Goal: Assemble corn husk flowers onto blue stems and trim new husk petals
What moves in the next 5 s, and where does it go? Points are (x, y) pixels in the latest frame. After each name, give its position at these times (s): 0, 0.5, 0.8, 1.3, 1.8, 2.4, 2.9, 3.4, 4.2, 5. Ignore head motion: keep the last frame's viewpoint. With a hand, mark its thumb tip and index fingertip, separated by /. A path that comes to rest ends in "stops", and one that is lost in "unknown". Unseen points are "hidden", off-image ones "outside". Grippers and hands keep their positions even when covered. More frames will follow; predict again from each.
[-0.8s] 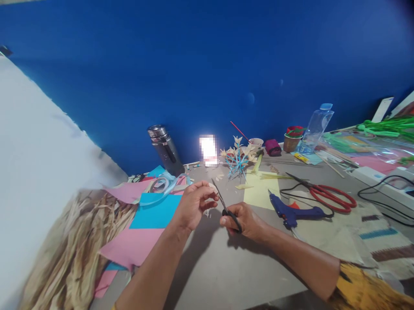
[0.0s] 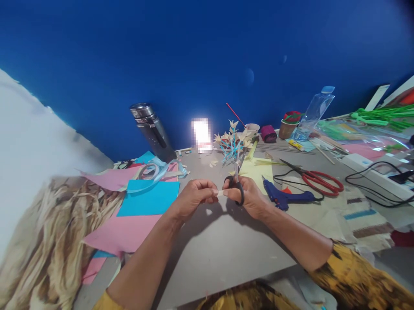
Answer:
black-handled scissors: (236, 181) (223, 189) (220, 194) (220, 194) (235, 180) (239, 178) (237, 178) (229, 182) (228, 183) (216, 196)
small corn husk petal: (220, 194) (212, 175) (211, 175) (211, 176) (220, 193) (219, 184) (220, 183) (205, 177) hidden hidden
left hand: (219, 193)/(216, 195) (213, 178)/(210, 183) (213, 179)/(210, 185) (213, 180)/(210, 185) (220, 200)/(216, 198) (222, 187)/(217, 187) (224, 187)/(220, 188) (208, 179)/(206, 181) unknown
right hand: (224, 192)/(225, 189) (219, 195)/(219, 211) (214, 202)/(222, 218) (212, 202)/(226, 217) (223, 192)/(224, 188) (223, 187)/(227, 185) (224, 186)/(227, 186) (219, 191)/(223, 190) (216, 191)/(222, 195) (213, 203)/(214, 216)

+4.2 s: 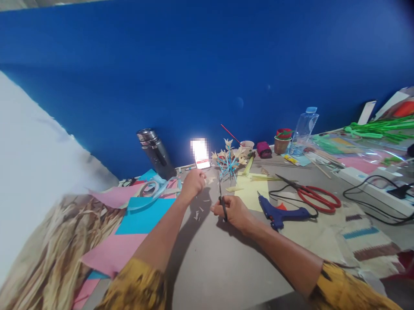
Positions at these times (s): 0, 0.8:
black-handled scissors: (221, 200) (209, 213)
right hand: (210, 208)/(216, 212) (203, 220)/(207, 234)

